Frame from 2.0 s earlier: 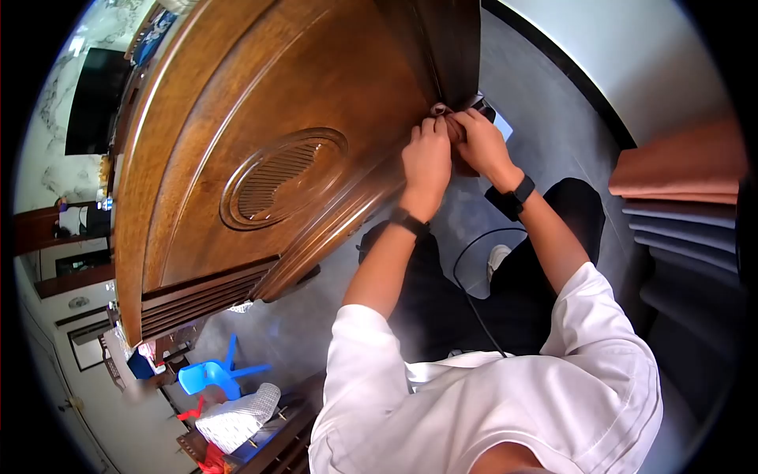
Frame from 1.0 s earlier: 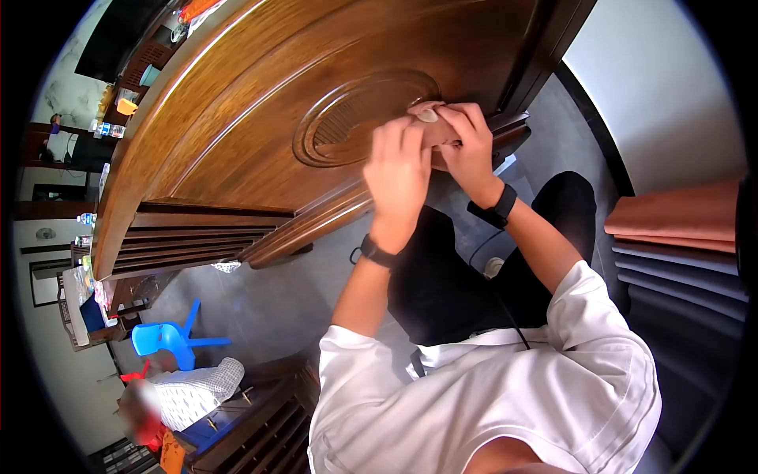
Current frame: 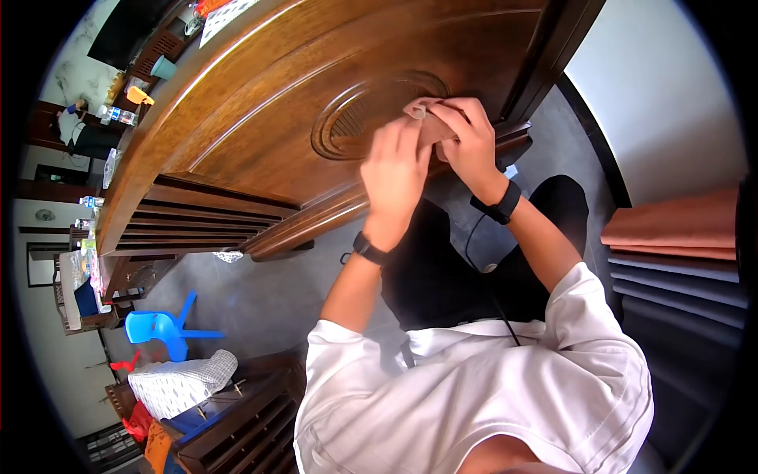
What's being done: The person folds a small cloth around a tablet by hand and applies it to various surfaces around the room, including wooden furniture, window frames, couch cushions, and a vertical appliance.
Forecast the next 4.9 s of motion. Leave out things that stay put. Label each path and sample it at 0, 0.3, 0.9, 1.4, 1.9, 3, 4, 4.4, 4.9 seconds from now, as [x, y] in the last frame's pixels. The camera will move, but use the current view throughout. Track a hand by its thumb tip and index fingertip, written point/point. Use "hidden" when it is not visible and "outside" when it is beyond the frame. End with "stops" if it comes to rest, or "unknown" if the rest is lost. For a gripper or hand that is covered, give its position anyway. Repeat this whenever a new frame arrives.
small folded brown cloth: [432, 123] [386, 88] [359, 144] [324, 164] [390, 95] [517, 128] [477, 157] [413, 180] [408, 192]
left hand: [421, 142]/[417, 121] [376, 105]/[363, 77] [351, 160]/[347, 145] [327, 175]/[314, 162] [380, 111]/[377, 75] [503, 137]/[512, 119] [467, 160]/[475, 150] [402, 188]/[408, 172] [405, 204]/[401, 189]
right hand: [445, 127]/[432, 106] [399, 83]/[381, 67] [369, 147]/[357, 136] [336, 168]/[325, 160] [405, 97]/[394, 76] [517, 128]/[520, 119] [478, 161]/[478, 149] [418, 185]/[417, 175] [419, 187]/[415, 178]

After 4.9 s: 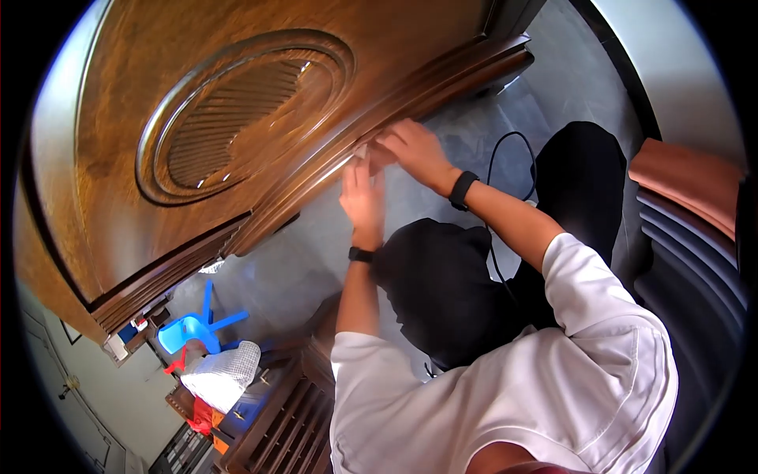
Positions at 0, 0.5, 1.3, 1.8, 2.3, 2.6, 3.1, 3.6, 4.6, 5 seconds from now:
small folded brown cloth: [377, 155] [435, 135] [523, 81] [514, 89] [569, 131] hidden hidden hidden hidden hidden
left hand: [378, 168]/[366, 153] [430, 146]/[427, 131] [511, 91]/[520, 71] [503, 99]/[509, 84] [554, 153]/[572, 110] unknown
right hand: [390, 147]/[380, 137] [439, 134]/[435, 121] [525, 86]/[527, 71] [508, 96]/[505, 87] [576, 154]/[580, 116] unknown

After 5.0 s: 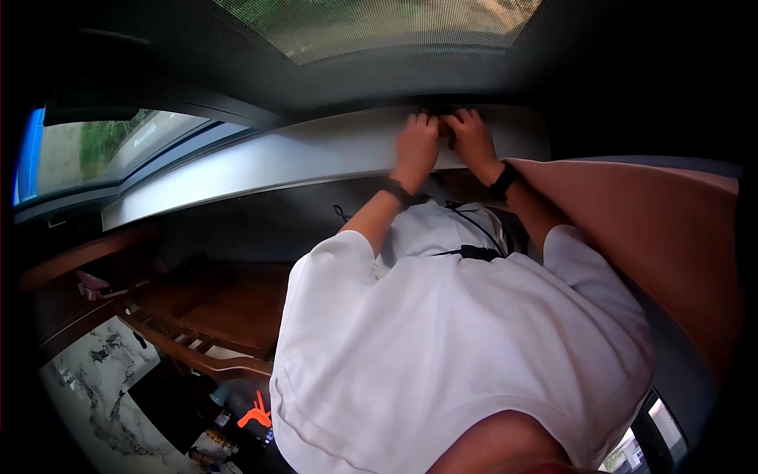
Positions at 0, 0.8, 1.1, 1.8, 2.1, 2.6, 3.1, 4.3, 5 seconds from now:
small folded brown cloth: [442, 121] [480, 125] [521, 123] [464, 156] [477, 157] [373, 154] [251, 163] [166, 150] [132, 126]
left hand: [429, 135]/[433, 124] [469, 133]/[475, 125] [510, 135]/[514, 128] [454, 166]/[459, 154] [465, 169]/[472, 154] [366, 170]/[372, 155] [251, 173]/[252, 166] [164, 161]/[153, 150] [133, 140]/[125, 133]
right hand: [456, 138]/[443, 118] [491, 140]/[480, 119] [529, 133]/[522, 123] [477, 166]/[466, 151] [490, 169]/[478, 150] [384, 165]/[374, 155] [263, 167]/[254, 161] [188, 172]/[167, 145] [143, 133]/[128, 133]

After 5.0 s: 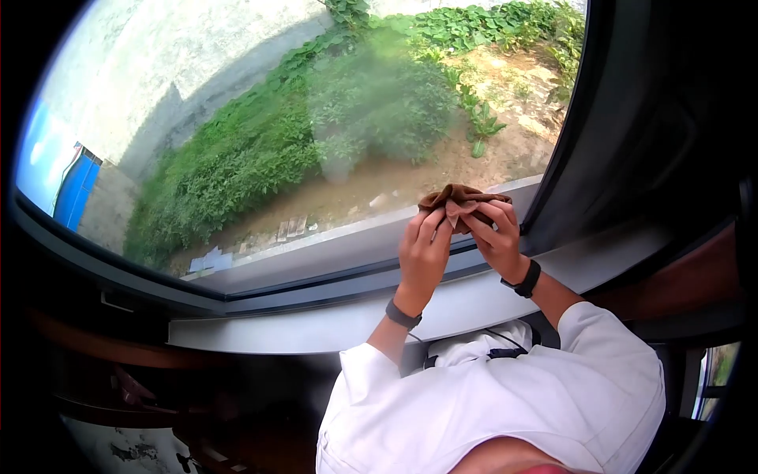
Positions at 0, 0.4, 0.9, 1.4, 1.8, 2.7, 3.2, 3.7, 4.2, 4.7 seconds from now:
small folded brown cloth: [462, 206] [412, 191] [497, 212] [450, 209] [514, 194] [492, 169] [519, 183] [422, 232] [476, 185] [437, 232]
left hand: [444, 229]/[450, 212] [410, 212]/[403, 189] [490, 225]/[492, 213] [444, 228]/[442, 213] [504, 210]/[510, 193] [483, 190]/[487, 165] [510, 200]/[517, 182] [415, 247]/[413, 234] [469, 203]/[471, 184] [432, 245]/[430, 230]
right hand: [473, 223]/[464, 213] [437, 211]/[416, 199] [501, 220]/[501, 210] [469, 225]/[455, 212] [516, 208]/[519, 194] [505, 185]/[503, 166] [523, 195]/[528, 181] [437, 242]/[430, 232] [481, 198]/[487, 184] [447, 238]/[445, 227]

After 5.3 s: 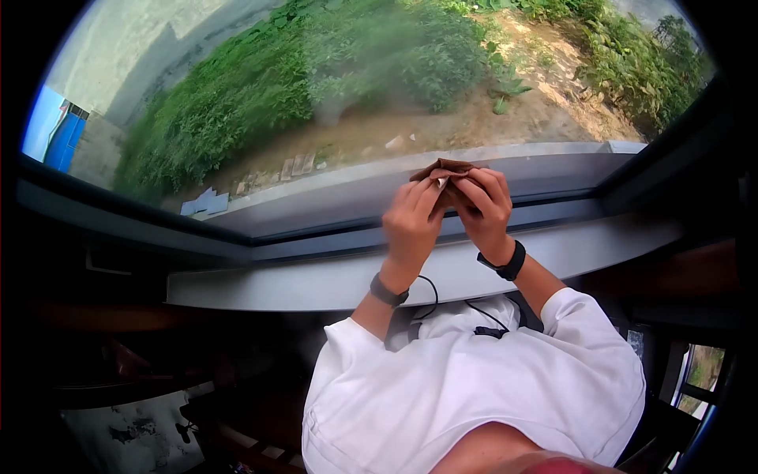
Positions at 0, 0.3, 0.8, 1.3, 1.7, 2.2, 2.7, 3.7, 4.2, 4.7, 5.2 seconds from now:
small folded brown cloth: [448, 180] [469, 154] [504, 178] [465, 138] [475, 127] [423, 198] [428, 155] [442, 177] [334, 210] [225, 213] [300, 200]
left hand: [439, 196]/[440, 178] [458, 175]/[463, 151] [490, 195]/[499, 175] [455, 161]/[460, 133] [465, 156]/[469, 129] [413, 211]/[410, 198] [421, 176]/[418, 153] [432, 193]/[433, 174] [332, 223]/[322, 208] [229, 224]/[214, 213] [289, 219]/[278, 200]
right hand: [460, 190]/[459, 177] [477, 170]/[481, 152] [503, 186]/[510, 173] [472, 157]/[475, 136] [484, 147]/[492, 129] [432, 206]/[429, 196] [441, 173]/[441, 153] [454, 190]/[454, 174] [346, 217]/[339, 207] [240, 221]/[227, 213] [315, 207]/[307, 195]

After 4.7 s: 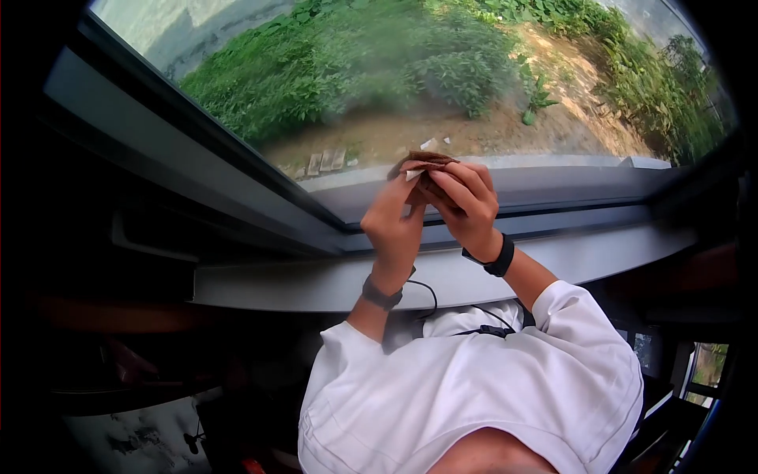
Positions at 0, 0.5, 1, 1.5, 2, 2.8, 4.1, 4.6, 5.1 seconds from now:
small folded brown cloth: [423, 175] [527, 174] [403, 180] [390, 165] [413, 200] [419, 220] [420, 269] [445, 289] [365, 307]
left hand: [419, 191]/[415, 172] [512, 194]/[523, 170] [397, 198]/[393, 178] [381, 186]/[376, 167] [409, 215]/[407, 199] [412, 234]/[414, 217] [415, 279]/[417, 265] [443, 303]/[442, 287] [366, 316]/[363, 305]
right hand: [435, 190]/[439, 174] [520, 185]/[537, 171] [415, 195]/[416, 178] [408, 181]/[399, 164] [430, 212]/[421, 197] [433, 233]/[426, 214] [431, 281]/[422, 263] [456, 300]/[449, 284] [376, 316]/[363, 301]

